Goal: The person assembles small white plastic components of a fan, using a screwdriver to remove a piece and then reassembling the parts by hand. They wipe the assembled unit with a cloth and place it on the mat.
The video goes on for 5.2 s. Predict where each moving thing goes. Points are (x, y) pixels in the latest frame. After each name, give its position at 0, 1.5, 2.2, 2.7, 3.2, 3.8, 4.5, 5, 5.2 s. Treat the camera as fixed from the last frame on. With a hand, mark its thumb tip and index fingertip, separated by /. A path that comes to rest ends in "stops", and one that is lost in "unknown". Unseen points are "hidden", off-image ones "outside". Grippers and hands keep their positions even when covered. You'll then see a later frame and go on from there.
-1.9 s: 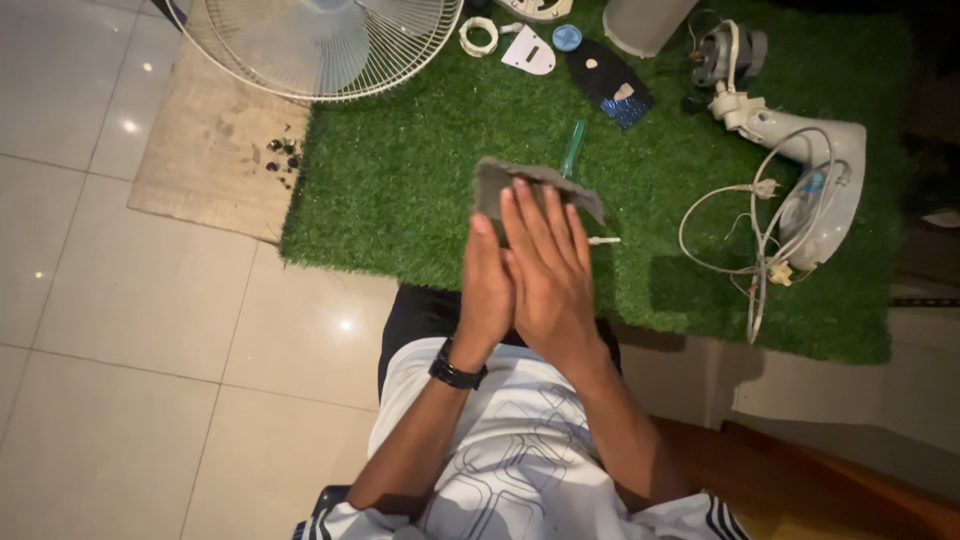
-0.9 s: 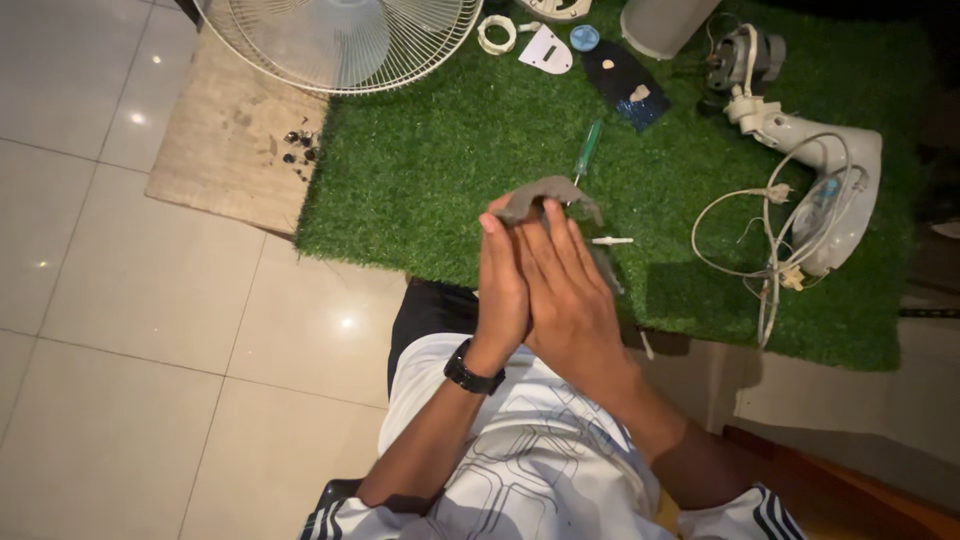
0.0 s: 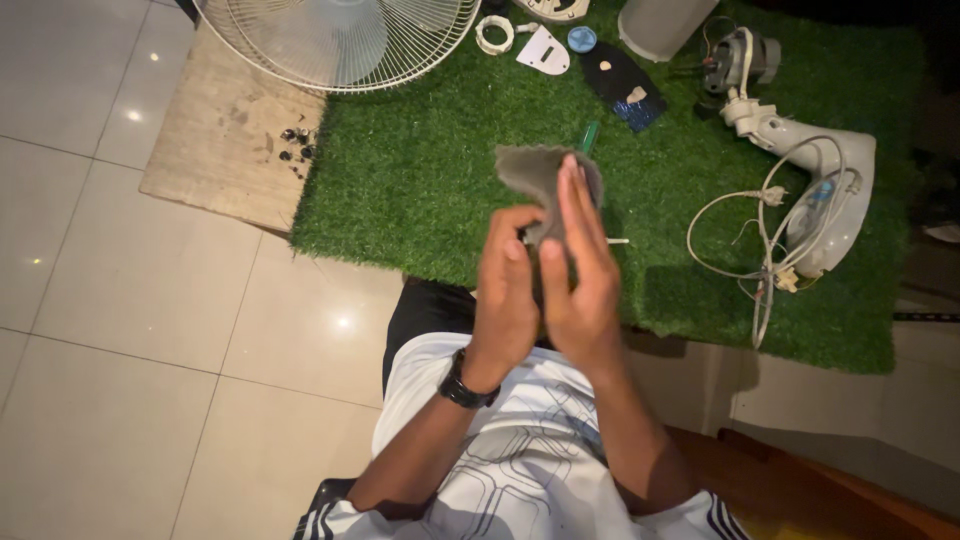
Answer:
gray-brown cloth: (543, 180) (517, 203) (510, 220) (513, 226) (520, 212) (524, 227) (681, 288) (655, 296) (637, 298)
small white plastic gearbox: (531, 235) hidden hidden hidden hidden (489, 239) (495, 214) (499, 198) (499, 198)
white plastic pin: (617, 240) (617, 240) (617, 240) (617, 240) (617, 240) (617, 240) (617, 240) (630, 242) (652, 251)
left hand: (513, 236)/(538, 214) (464, 222)/(512, 203) (459, 211)/(493, 190) (470, 217)/(498, 202) (469, 220)/(499, 204) (480, 218)/(503, 209) (538, 214)/(526, 172) (611, 242)/(612, 232) (644, 261)/(651, 251)
right hand: (550, 234)/(566, 171) (498, 242)/(511, 216) (508, 262)/(510, 230) (517, 266)/(510, 242) (504, 255)/(507, 224) (527, 263)/(528, 236) (689, 284)/(705, 263) (680, 289)/(689, 272) (666, 284)/(674, 258)

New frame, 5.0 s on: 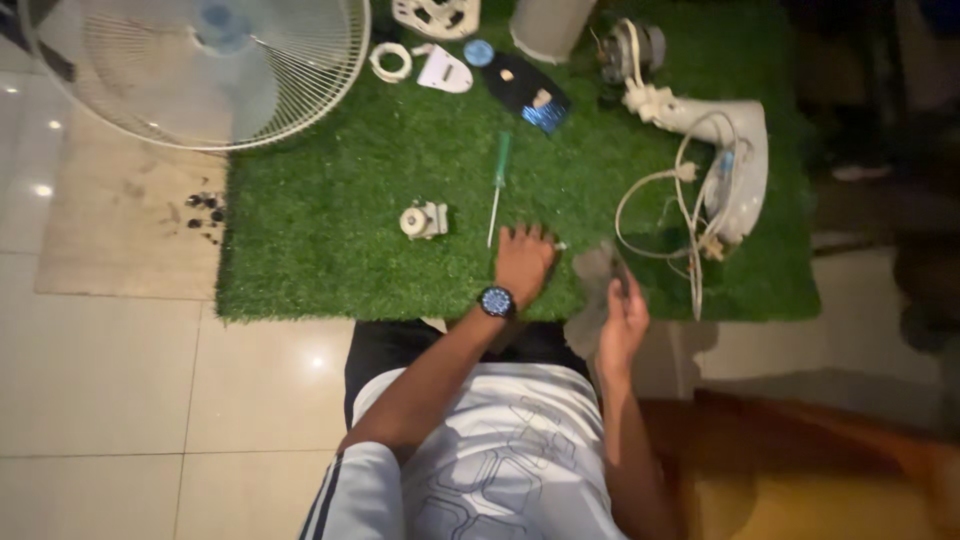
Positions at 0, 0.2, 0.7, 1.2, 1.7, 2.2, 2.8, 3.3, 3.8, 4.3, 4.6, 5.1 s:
gray-brown cloth: (594, 293) (580, 296) (533, 267) (546, 284) (534, 282) (529, 271) (550, 234) (568, 236) (516, 223) (404, 131) (442, 149) (442, 149)
small white plastic gearbox: (423, 220) (423, 220) (423, 220) (423, 220) (423, 220) (423, 220) (423, 220) (423, 220) (423, 220) (423, 220) (461, 225) (426, 224)
white plastic pin: (559, 246) (579, 253) (282, 213) (136, 224) (214, 229) stops
green-handled screwdriver: (498, 185) (498, 185) (498, 185) (498, 185) (498, 185) (498, 185) (498, 185) (498, 185) (498, 185) (498, 185) (528, 187) (516, 193)
left hand: (546, 249)/(544, 238) (576, 262)/(581, 252) (295, 225)/(289, 215) (139, 224)/(128, 225) (318, 223)/(317, 215) (506, 279)/(511, 270) (580, 222)/(571, 211) (542, 138)/(531, 182) (461, 119)/(471, 148) (429, 98)/(412, 75) (458, 211)/(450, 175) (422, 227)/(402, 191)
right hand: (614, 282)/(621, 263) (599, 281)/(603, 254) (533, 281)/(541, 248) (535, 289)/(538, 256) (538, 281)/(542, 250) (549, 264)/(546, 247) (588, 228)/(586, 204) (628, 176)/(614, 172) (575, 170)/(568, 164) (560, 179)/(551, 185) (526, 194)/(535, 211) (505, 211)/(519, 223)

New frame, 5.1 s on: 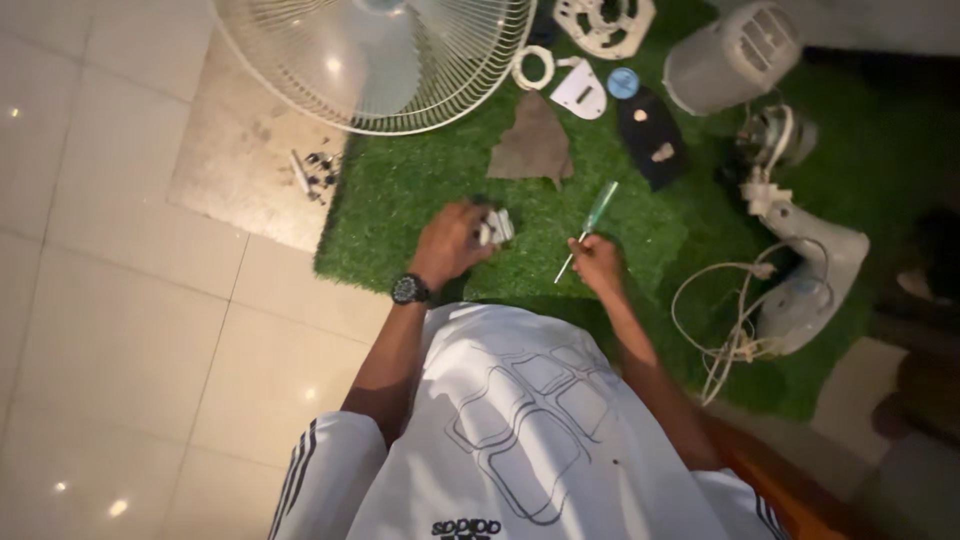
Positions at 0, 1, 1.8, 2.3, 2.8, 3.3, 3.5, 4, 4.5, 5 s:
gray-brown cloth: (531, 145) (531, 145) (543, 140) (536, 145) (533, 153) (513, 187) (527, 208) (534, 201) stops
small white plastic gearbox: (494, 228) (272, 170) (280, 174) stops
green-handled screwdriver: (586, 229) (585, 236) (605, 256) (579, 242) (431, 199) (403, 195) stops
black shiny oblong panel: (651, 137) (651, 137) (651, 137) (651, 137) (651, 137) (651, 137) (651, 137) (651, 144) (620, 180) (581, 60)
left hand: (492, 251)/(486, 210) (289, 181)/(245, 159) (540, 182)/(548, 150) (525, 180)/(514, 170) (444, 200)/(429, 176) (489, 226)/(480, 174) (521, 239)/(543, 190) stops
right hand: (569, 239)/(576, 255) (567, 241)/(571, 259) (604, 262)/(601, 270) (573, 251)/(573, 254) (549, 189)/(556, 152) (523, 232)/(519, 217) (572, 205)/(571, 195) (639, 182)/(677, 146) (599, 209)/(647, 196) (574, 174)/(615, 142)

